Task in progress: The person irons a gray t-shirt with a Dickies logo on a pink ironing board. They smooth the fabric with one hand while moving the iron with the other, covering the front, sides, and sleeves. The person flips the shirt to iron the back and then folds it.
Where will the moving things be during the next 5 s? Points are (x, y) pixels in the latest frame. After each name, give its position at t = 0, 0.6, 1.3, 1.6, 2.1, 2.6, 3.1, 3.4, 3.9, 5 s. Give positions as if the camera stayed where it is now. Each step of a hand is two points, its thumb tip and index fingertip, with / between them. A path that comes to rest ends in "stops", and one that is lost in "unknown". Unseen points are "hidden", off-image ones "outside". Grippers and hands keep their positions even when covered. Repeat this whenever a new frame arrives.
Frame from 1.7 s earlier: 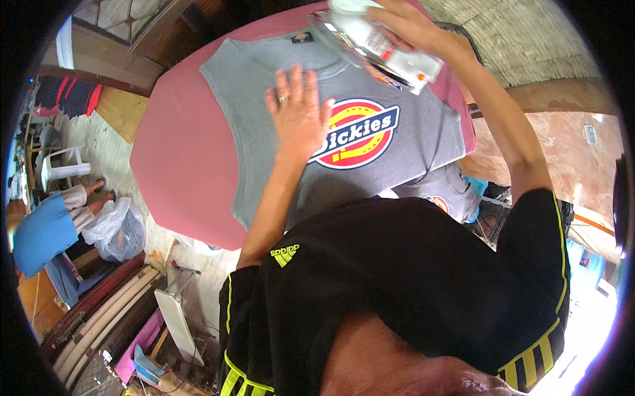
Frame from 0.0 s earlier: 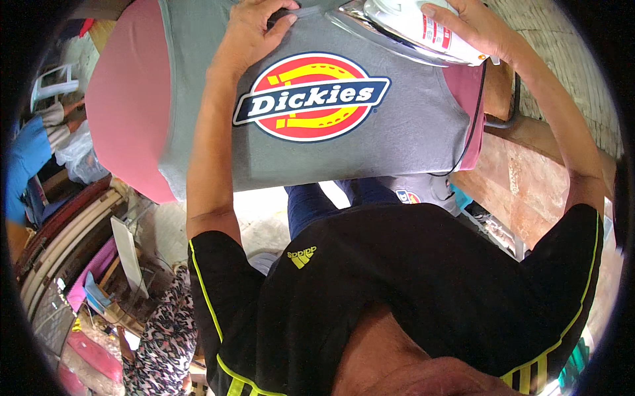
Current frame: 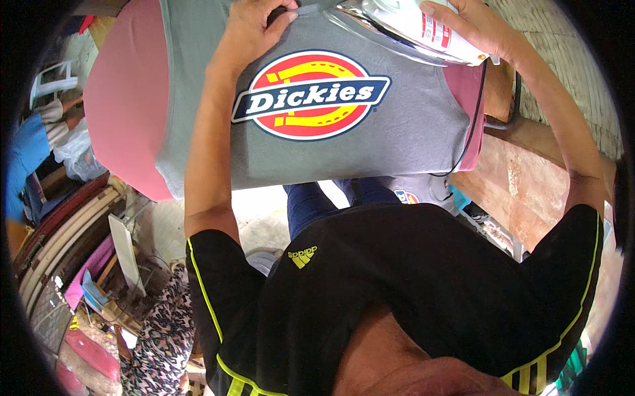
white clothes iron: (411, 31) (392, 27) (334, 4) (410, 8) outside outside outside outside (247, 12) outside
gray sleeveless Dickies shirt: (312, 89) (308, 90) (293, 80) (301, 75) (299, 76) (297, 75) (297, 78) (301, 76) (303, 88) (308, 75)
left hand: (292, 10)/(291, 4) (292, 11)/(287, 7) outside outside outside outside outside outside outside (160, 23)/(157, 10)
right hand: (419, 8)/(418, 7) (405, 13)/(406, 9) outside outside outside outside outside outside outside outside

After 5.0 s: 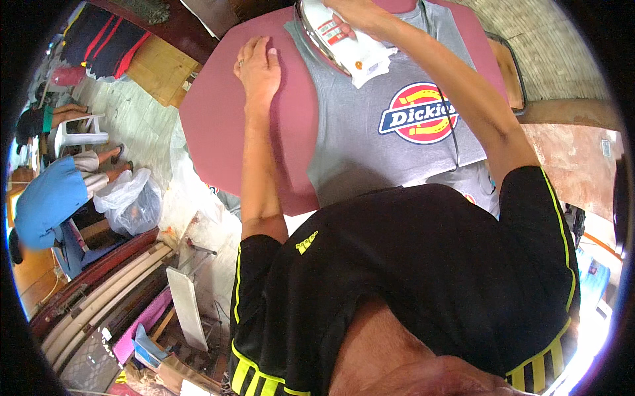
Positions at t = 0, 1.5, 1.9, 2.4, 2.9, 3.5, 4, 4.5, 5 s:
white clothes iron: (340, 40) (477, 83) (458, 44) (450, 29) (470, 43) (457, 35) (451, 46) (438, 48) (414, 55)
gray sleeveless Dickies shirt: (397, 107) (397, 107) (397, 107) (397, 107) (397, 105) (410, 101) stops
left hand: (273, 52)/(266, 41) (440, 133)/(430, 101) (440, 132)/(430, 99) (422, 49)/(410, 33) (408, 2)/outside (393, 11)/outside (363, 40)/(330, 23) (361, 42)/(331, 24) (339, 39)/(329, 18)
right hand: (320, 0)/(329, 12) (480, 60)/(480, 53) (457, 16)/(457, 19) (445, 4)/(447, 6) (469, 29)/(466, 21) (450, 16)/(448, 10) (459, 40)/(452, 32) (447, 48)/(442, 38) (415, 54)/(413, 43)

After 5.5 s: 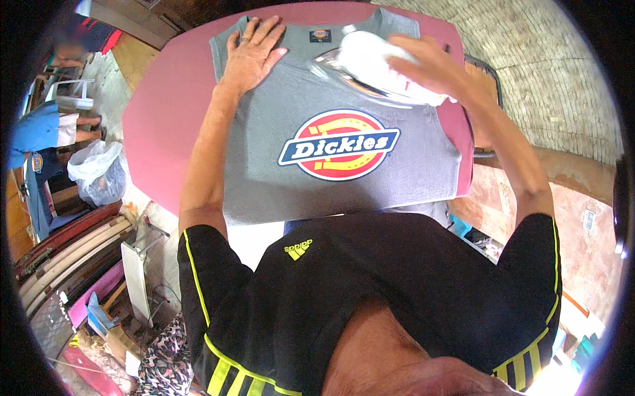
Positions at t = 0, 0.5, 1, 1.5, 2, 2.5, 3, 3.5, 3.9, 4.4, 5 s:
white clothes iron: (382, 71) (364, 43) (351, 39) (428, 78) (424, 65) (440, 128) (413, 104) (405, 105) (402, 104) (421, 108) (443, 204)
left hand: (283, 48)/(283, 26) (244, 26)/(241, 17) (246, 23)/(240, 19) (294, 44)/(279, 16) (383, 145)/(383, 107) (376, 122)/(363, 84) (367, 133)/(323, 79) unknown
right hand: (386, 59)/(384, 47) (361, 25)/(359, 15) (334, 17)/(341, 14) (432, 54)/(433, 45) (424, 29)/(425, 23) (446, 108)/(450, 94) (418, 88)/(419, 76) (412, 87)/(414, 75) (406, 89)/(409, 76) (421, 91)/(424, 77) (458, 208)/(462, 198)

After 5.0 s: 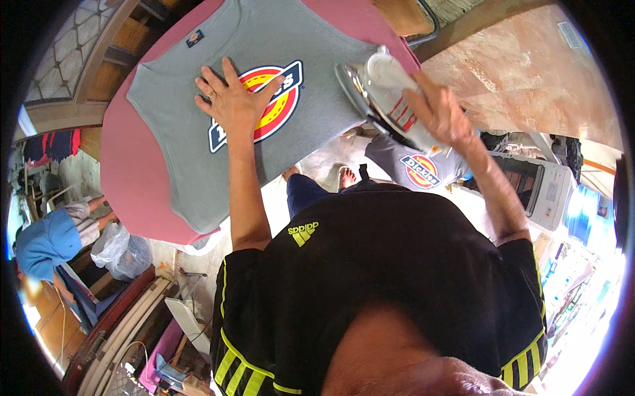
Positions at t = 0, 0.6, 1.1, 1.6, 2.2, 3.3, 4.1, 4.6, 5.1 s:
white clothes iron: (389, 101) (397, 93) (410, 100) (313, 28) (221, 47) (174, 61) (172, 69) (160, 89) (173, 177)
left hand: (281, 82)/(224, 61) (329, 76)/(292, 46) (328, 78)/(296, 48) (283, 99)/(248, 84) (162, 80)/(160, 69) (141, 86)/(140, 87) (138, 112)/(128, 112) (186, 201)/(182, 210) (175, 231)/(172, 228)
right hand: (407, 95)/(408, 83) (406, 83)/(413, 72) (425, 90)/(430, 84) (306, 9)/outside (212, 43)/(212, 32) (140, 50)/(157, 44) (138, 66)/(153, 61) (146, 85)/(149, 76) (165, 179)/(164, 166)

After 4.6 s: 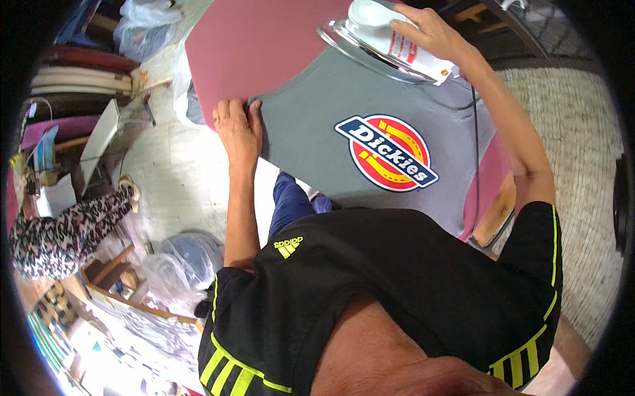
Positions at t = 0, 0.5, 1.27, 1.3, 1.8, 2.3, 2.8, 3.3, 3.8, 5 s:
white clothes iron: (389, 44) (298, 94) (486, 118) (488, 123) (429, 93) (409, 83) (422, 97) (437, 111) (427, 104) (417, 60)
left hand: (258, 104)/(245, 101) (221, 107)/(222, 101) (446, 274)/(458, 267) (442, 268)/(452, 261) (345, 94)/(335, 61) (341, 95)/(333, 62) (471, 75)/(456, 55) (484, 86)/(461, 72) (476, 79)/(450, 66) (397, 24)/(396, 3)
right hand: (395, 30)/(399, 26) (296, 87)/(305, 76) (499, 105)/(504, 103) (496, 110)/(500, 107) (428, 85)/(437, 79) (410, 76)/(423, 73) (411, 64)/(407, 48) (423, 76)/(421, 68) (416, 71)/(413, 62) (418, 38)/(431, 39)

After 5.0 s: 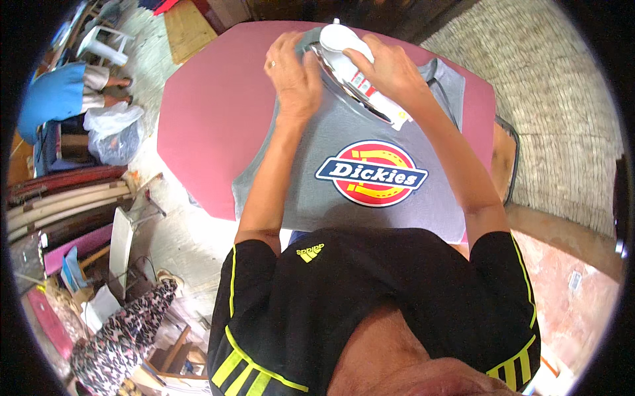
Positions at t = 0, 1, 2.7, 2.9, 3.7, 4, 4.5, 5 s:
white clothes iron: (357, 75) (434, 100) (456, 112) (457, 127) (445, 116) (435, 108) (452, 142) (492, 193)
left hand: (320, 55)/(308, 34) (336, 71)/(315, 45) (380, 64)/(374, 40) (423, 63)/(425, 49) (352, 78)/(342, 53) (354, 94)/(340, 62) (348, 85)/(325, 47) (311, 156)/(276, 132)
right hand: (346, 55)/(360, 46) (439, 83)/(444, 73) (471, 78)/(479, 87) (469, 111)/(479, 99) (452, 99)/(454, 96) (443, 84)/(447, 71) (453, 104)/(454, 101) (509, 171)/(505, 169)

